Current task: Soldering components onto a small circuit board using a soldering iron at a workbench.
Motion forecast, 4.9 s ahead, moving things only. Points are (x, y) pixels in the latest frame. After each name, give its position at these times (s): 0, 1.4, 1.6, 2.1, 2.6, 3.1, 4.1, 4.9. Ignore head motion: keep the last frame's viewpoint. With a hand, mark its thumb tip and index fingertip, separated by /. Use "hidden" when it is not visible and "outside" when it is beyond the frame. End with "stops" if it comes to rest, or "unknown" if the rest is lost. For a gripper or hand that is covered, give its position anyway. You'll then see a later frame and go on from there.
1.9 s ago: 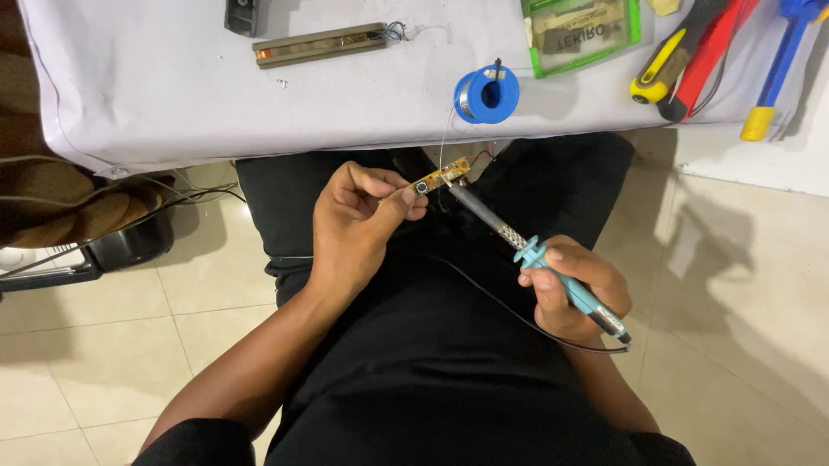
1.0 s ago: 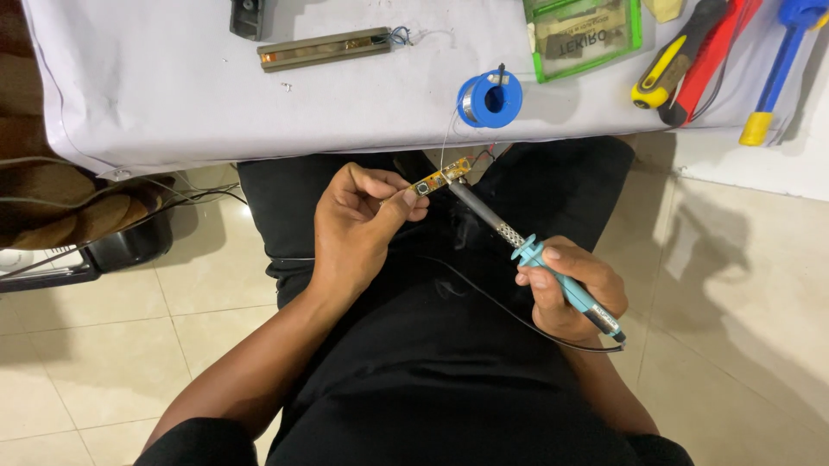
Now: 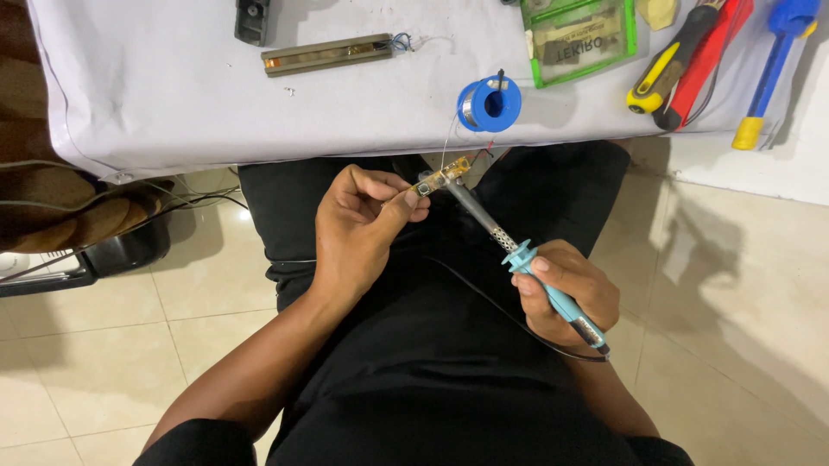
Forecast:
right hand: (517, 277)/(529, 269) (512, 275)/(527, 265) (516, 274)/(528, 266) (517, 276)/(531, 266) (518, 275)/(530, 265) (519, 272)/(531, 263) (527, 265)/(539, 253) (521, 264)/(531, 252)

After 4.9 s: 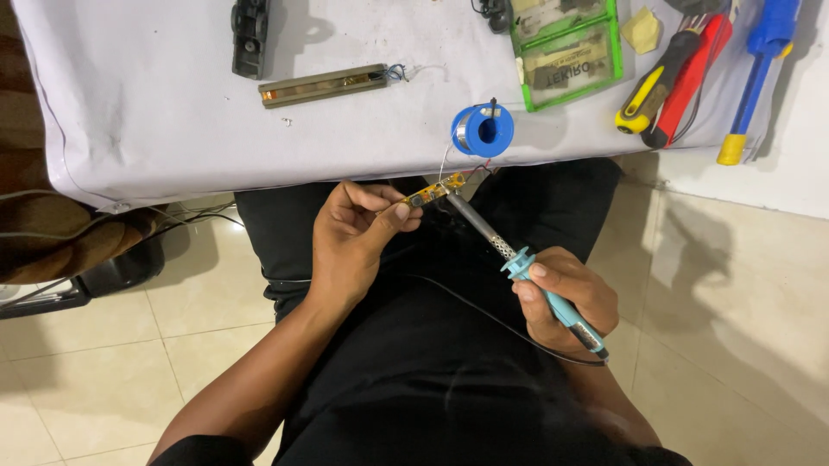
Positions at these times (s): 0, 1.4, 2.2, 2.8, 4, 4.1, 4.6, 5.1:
narrow yellow circuit board: (433, 193) (434, 194) (474, 227) (520, 248) stops
soldering iron with light blue handle: (518, 264) (520, 268) (552, 273) (578, 297) (624, 333) (626, 335) stops
left hand: (404, 208)/(383, 204) (403, 209)/(382, 205) (423, 252)/(385, 265) (456, 279)/(414, 293) (470, 277)/(428, 286) stops
right hand: (518, 285)/(527, 274) (527, 289)/(535, 281) (573, 288)/(566, 277) (590, 314)/(598, 308) (643, 366)/(658, 350) (646, 370)/(657, 352) (648, 372)/(664, 359) (643, 373)/(662, 358)

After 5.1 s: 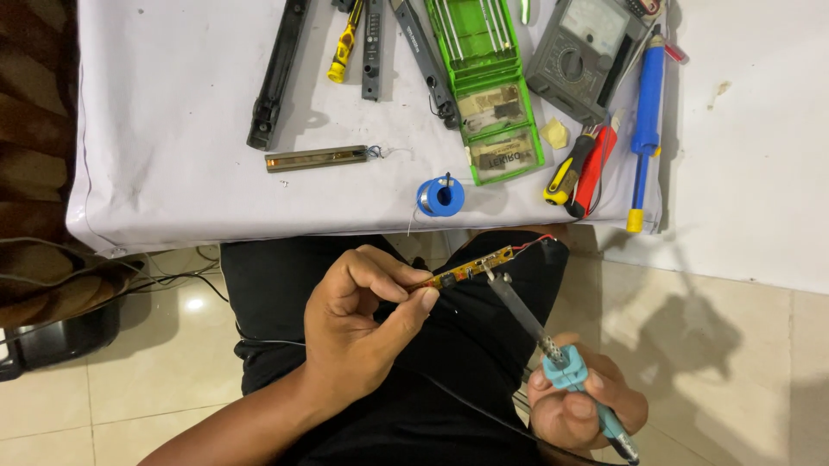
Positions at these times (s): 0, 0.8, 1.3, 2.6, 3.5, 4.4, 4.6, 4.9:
narrow yellow circuit board: (464, 271) (410, 228) (398, 247) (475, 334) (509, 322) (486, 263) (492, 265) (492, 267)
soldering iron with light blue handle: (563, 366) (513, 323) (579, 330) (578, 295) (609, 290) (547, 388) (542, 386) (537, 382)
left hand: (430, 296)/(397, 301) (374, 250)/(349, 250) (374, 261)/(357, 245) (476, 333)/(481, 302) (466, 334)/(462, 314) (449, 292)/(436, 280) (453, 292)/(440, 283) (457, 296)/(442, 287)
right hand: (580, 394)/(593, 381) (526, 342)/(532, 334) (610, 346)/(596, 363) (509, 361)/(556, 336) (546, 329)/(603, 328) (575, 422)/(570, 397) (566, 412)/(567, 398) (562, 409)/(563, 395)

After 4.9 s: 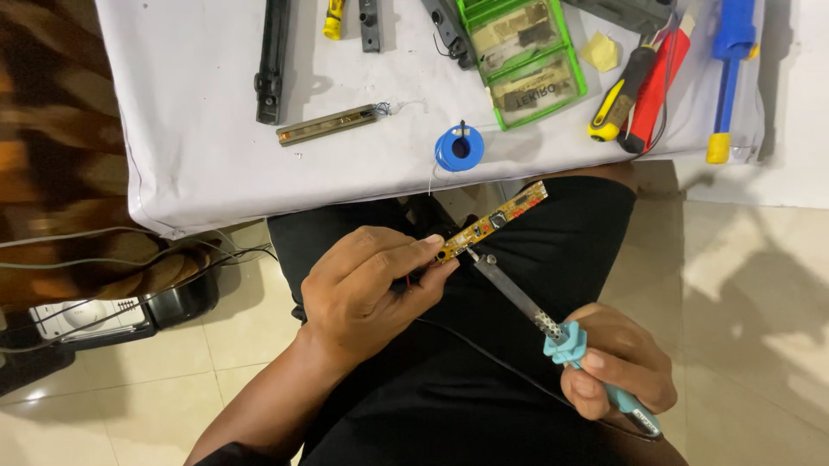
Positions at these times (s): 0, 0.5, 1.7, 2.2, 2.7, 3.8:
narrow yellow circuit board: (491, 223) (493, 222) (494, 222) (457, 203) (463, 233) (473, 221)
soldering iron with light blue handle: (563, 343) (579, 348) (583, 348) (561, 294) (616, 336) (575, 342)
left hand: (455, 256)/(434, 247) (455, 252)/(433, 246) (458, 252)/(436, 245) (417, 238)/(396, 215) (414, 247)/(397, 231) (440, 255)/(415, 250)
right hand: (592, 371)/(592, 356) (611, 383)/(606, 364) (606, 381)/(617, 363) (584, 308)/(580, 301) (648, 381)/(655, 353) (610, 379)/(613, 356)

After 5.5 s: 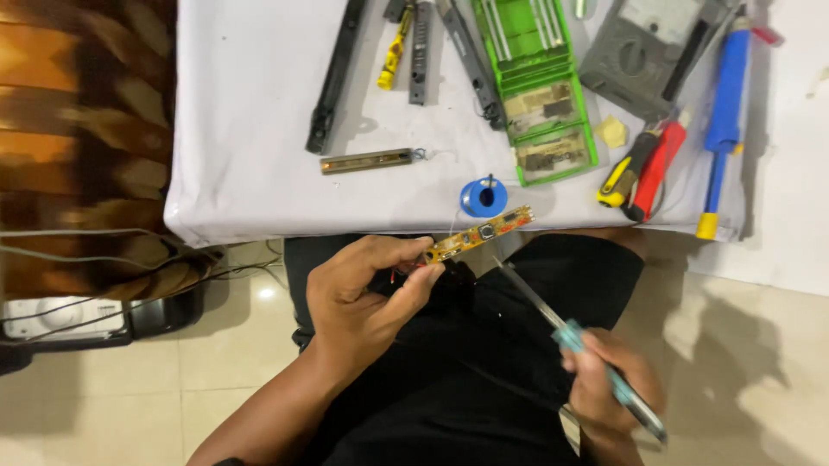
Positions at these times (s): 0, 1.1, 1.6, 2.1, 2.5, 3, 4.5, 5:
narrow yellow circuit board: (479, 234) (519, 319) (505, 315) (498, 281) (466, 273) (430, 243) (411, 246) (421, 238)
soldering iron with light blue handle: (569, 337) (635, 308) (611, 312) (590, 297) (548, 280) (533, 176) (523, 175) (520, 171)
left hand: (441, 264)/(430, 244) (469, 313)/(474, 291) (455, 307)/(456, 278) (486, 310)/(486, 291) (463, 285)/(458, 278) (436, 258)/(420, 249) (428, 256)/(417, 239) (468, 247)/(436, 232)
right hand: (588, 350)/(586, 350) (561, 336)/(616, 339) (535, 339)/(589, 344) (521, 321)/(569, 328) (489, 319)/(530, 311) (477, 231)/(514, 199) (486, 221)/(500, 198) (484, 218)/(500, 197)

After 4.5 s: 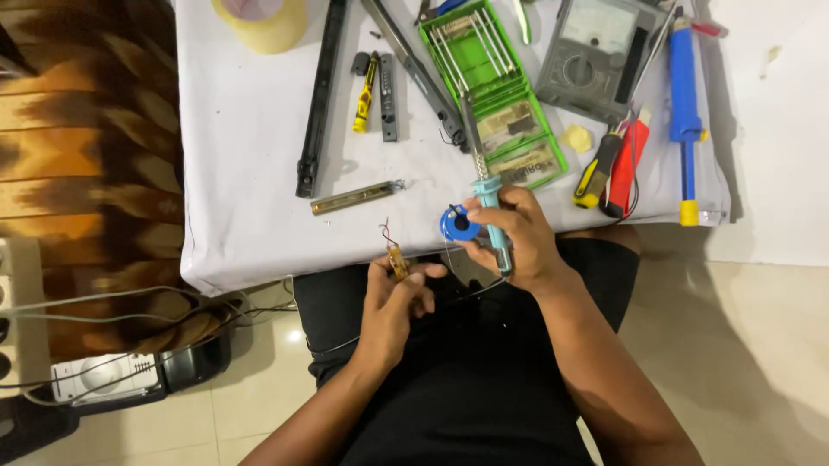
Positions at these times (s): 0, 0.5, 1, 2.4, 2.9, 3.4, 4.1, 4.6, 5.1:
narrow yellow circuit board: (402, 268) (411, 259) (417, 277) (441, 284) (432, 279) (421, 271) (412, 248) (422, 236) (424, 237)
soldering iron with light blue handle: (487, 188) (484, 185) (521, 273) (646, 267) (493, 195) (684, 314) (569, 331) (558, 343) (566, 339)
left hand: (417, 275)/(407, 260) (455, 261)/(425, 251) (415, 263)/(420, 260) (408, 276)/(402, 275) (400, 272)/(397, 270) (393, 266)/(391, 264) (392, 232)/(389, 229) (409, 203)/(399, 181) (413, 212)/(413, 197)
right hand: (462, 234)/(469, 212) (460, 232)/(469, 211) (472, 310)/(509, 294) (671, 300)/(639, 286) (462, 247)/(484, 222) (721, 386)/(699, 341) (592, 359)/(594, 337) (585, 356)/(567, 341) (592, 362)/(587, 341)

